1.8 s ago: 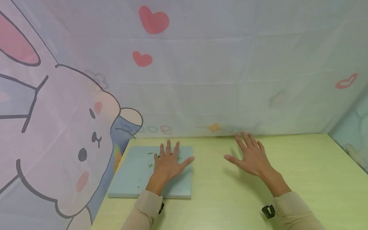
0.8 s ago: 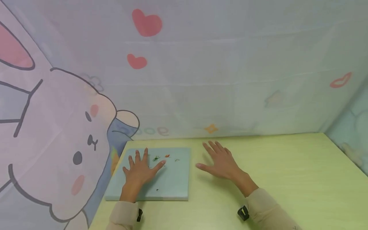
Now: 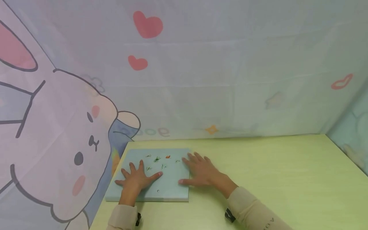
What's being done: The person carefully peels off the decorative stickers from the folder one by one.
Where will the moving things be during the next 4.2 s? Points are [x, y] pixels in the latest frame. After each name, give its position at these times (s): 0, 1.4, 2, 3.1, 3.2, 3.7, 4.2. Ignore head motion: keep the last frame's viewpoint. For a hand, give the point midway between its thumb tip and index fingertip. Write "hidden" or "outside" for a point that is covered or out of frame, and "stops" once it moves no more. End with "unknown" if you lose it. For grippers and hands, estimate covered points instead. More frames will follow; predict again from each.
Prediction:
light blue folder: [151, 174] [171, 181] [178, 181] [201, 184] [204, 183] [205, 179] [200, 173]
left hand: [152, 163] [172, 167] [177, 167] [191, 177] [193, 176] [193, 169] [193, 165]
right hand: [180, 165] [190, 174] [197, 177] [208, 174] [209, 172] [215, 172] [211, 166]

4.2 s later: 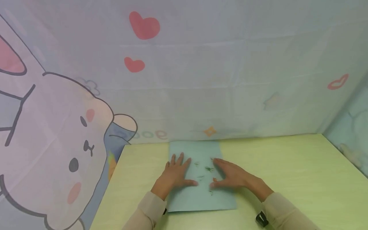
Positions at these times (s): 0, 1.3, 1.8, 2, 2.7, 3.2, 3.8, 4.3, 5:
right hand: [210, 167] [206, 158] [207, 158] [207, 159] [207, 158] [207, 158] [207, 158] [208, 157] [208, 154]

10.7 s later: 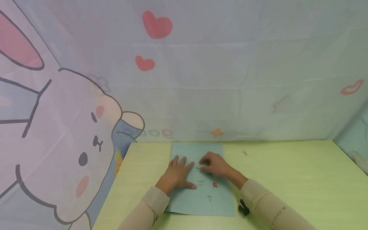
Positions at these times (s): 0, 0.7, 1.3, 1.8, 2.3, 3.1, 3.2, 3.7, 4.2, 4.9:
small flower sprig sticker: [198, 168] [198, 168] [197, 168] [198, 168] [198, 168] [200, 165] [201, 165] [205, 164] [212, 165] [220, 160]
right hand: [198, 162] [198, 164] [197, 163] [197, 164] [197, 165] [198, 161] [198, 160] [204, 160] [212, 161] [218, 155]

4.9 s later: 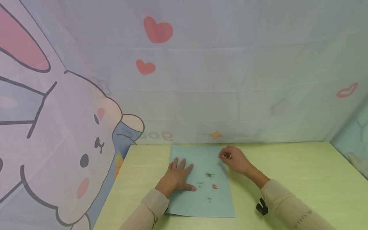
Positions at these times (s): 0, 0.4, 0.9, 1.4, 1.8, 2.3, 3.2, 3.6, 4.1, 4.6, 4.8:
small flower sprig sticker: [219, 160] [226, 155] [234, 153] [242, 152] [251, 152] [253, 154] [253, 154] [253, 154] [254, 154] hidden hidden
right hand: [217, 155] [223, 150] [230, 149] [238, 146] [246, 149] [249, 151] [250, 151] [250, 151] [250, 151] [243, 148] [238, 147]

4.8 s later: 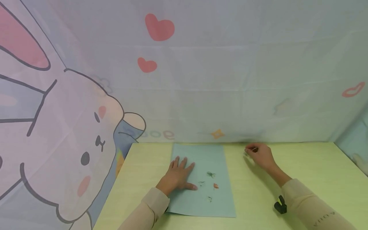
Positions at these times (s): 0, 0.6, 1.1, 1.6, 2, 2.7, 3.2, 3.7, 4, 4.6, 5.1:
right hand: [240, 147] [235, 150] [226, 154] [217, 158] [213, 161] [207, 169] stops

